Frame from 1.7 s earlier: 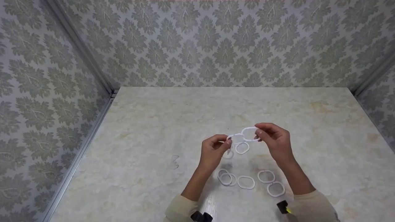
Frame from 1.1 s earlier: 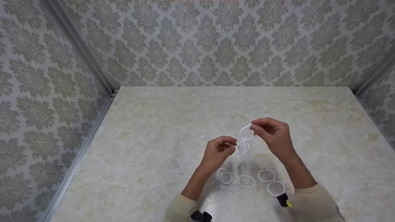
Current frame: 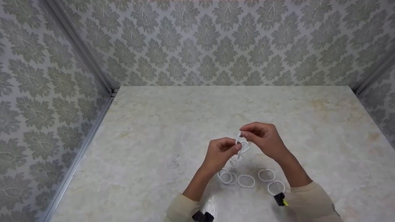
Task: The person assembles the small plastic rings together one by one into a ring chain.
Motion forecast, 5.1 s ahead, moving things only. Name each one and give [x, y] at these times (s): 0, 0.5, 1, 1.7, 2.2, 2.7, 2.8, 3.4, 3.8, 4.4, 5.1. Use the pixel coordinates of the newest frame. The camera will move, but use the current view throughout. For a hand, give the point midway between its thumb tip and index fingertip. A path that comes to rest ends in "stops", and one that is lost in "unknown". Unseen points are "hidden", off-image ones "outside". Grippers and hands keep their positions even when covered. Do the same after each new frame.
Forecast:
left hand: [237, 144] [236, 143] [235, 142] [232, 139] [231, 138] stops
right hand: [237, 131] [239, 131] [243, 130] [243, 139] [238, 150] [240, 154] [240, 154] [237, 151] [237, 151] [236, 152] [238, 148]

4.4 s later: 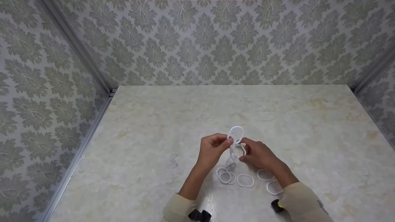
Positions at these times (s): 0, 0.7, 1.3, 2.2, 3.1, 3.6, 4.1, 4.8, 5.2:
white plastic ring chain: [233, 147] [232, 147] [232, 147] [230, 147] [230, 146] [231, 147] [230, 147] [231, 151] [231, 155]
white plastic ring: [240, 150] [243, 148] [244, 140] [247, 133] [247, 134] [243, 136] [240, 139] [243, 136] [240, 138]
right hand: [235, 151] [237, 147] [239, 139] [244, 131] [242, 130] [239, 133] [236, 135] [243, 131] [240, 133]

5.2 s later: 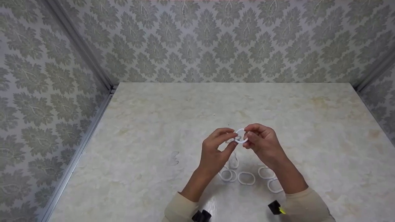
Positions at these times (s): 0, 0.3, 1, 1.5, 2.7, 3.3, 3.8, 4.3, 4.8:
white plastic ring chain: [232, 152] [230, 151] [219, 139] stops
white plastic ring: [241, 136] [239, 135] [223, 121] stops
white plastic ring: [225, 173] [225, 173] [225, 173] [222, 173] [205, 181] [205, 183] [207, 180] [208, 181] [206, 174]
left hand: [234, 136] [232, 135] [219, 124] stops
right hand: [242, 131] [241, 131] [222, 162] [218, 171] [207, 174] [203, 180] [205, 180] [205, 177] [206, 171]

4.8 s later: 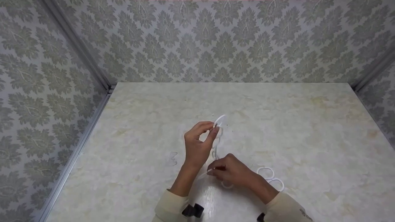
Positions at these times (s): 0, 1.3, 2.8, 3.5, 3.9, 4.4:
white plastic ring: [205, 175] [219, 163] [231, 146] [233, 134] [232, 128] [229, 125]
left hand: [215, 126] [214, 126] [214, 124] [218, 130] [220, 131] [222, 133]
right hand: [205, 172] [220, 156] [232, 143] [237, 134] [235, 128] [233, 125]

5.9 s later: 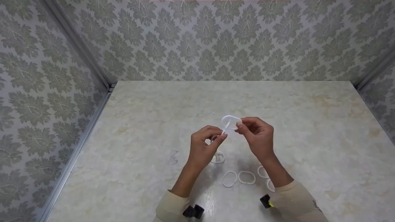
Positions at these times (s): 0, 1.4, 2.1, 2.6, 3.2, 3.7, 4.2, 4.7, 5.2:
white plastic ring chain: [218, 146] [228, 147] [228, 147] stops
white plastic ring: [232, 123] [232, 129] [230, 132] [231, 130] [229, 129] stops
white plastic ring: [247, 178] [247, 178] [247, 178] [247, 178] [247, 178] [247, 177] [247, 172] [244, 170] [241, 169]
right hand: [235, 122] [232, 124] [230, 126] [237, 124] [235, 152] [238, 174] [239, 173] [239, 170] [237, 166]

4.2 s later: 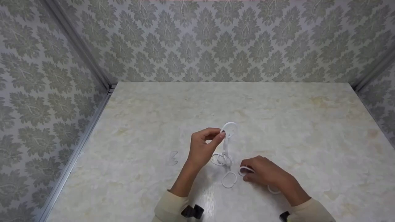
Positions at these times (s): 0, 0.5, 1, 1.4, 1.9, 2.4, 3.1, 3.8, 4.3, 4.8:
white plastic ring: [247, 172] [243, 171] [240, 170] [241, 171] [239, 167] [239, 165] [240, 160] [240, 147] [240, 137] [242, 132]
right hand: [239, 174] [238, 171] [237, 167] [237, 166] [238, 163] [238, 162] [239, 156] [240, 142] [241, 133] [243, 129]

